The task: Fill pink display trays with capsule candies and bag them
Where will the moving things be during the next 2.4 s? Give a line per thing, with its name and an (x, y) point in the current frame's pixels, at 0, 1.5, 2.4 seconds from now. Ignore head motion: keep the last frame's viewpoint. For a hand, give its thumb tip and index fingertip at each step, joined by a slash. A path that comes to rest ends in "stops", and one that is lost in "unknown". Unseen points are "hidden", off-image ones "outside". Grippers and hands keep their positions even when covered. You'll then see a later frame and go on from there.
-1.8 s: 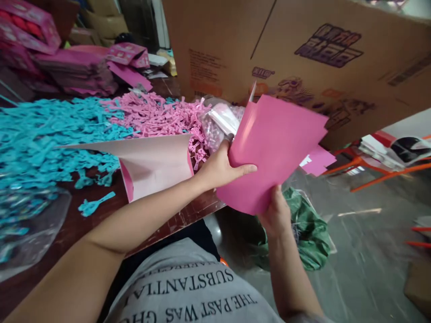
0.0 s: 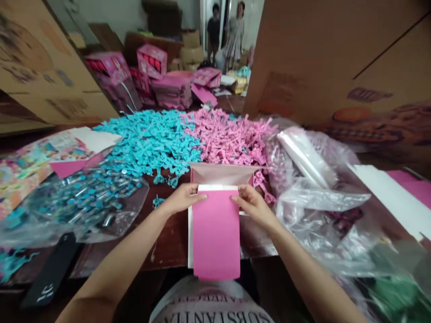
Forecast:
pink cardboard insert sheet: (215, 231) (209, 230) (211, 223)
left hand: (209, 197)/(209, 194) (211, 193)/(210, 207) (213, 201)/(214, 208)
right hand: (232, 196)/(234, 190) (208, 195)/(213, 200) (208, 199)/(212, 204)

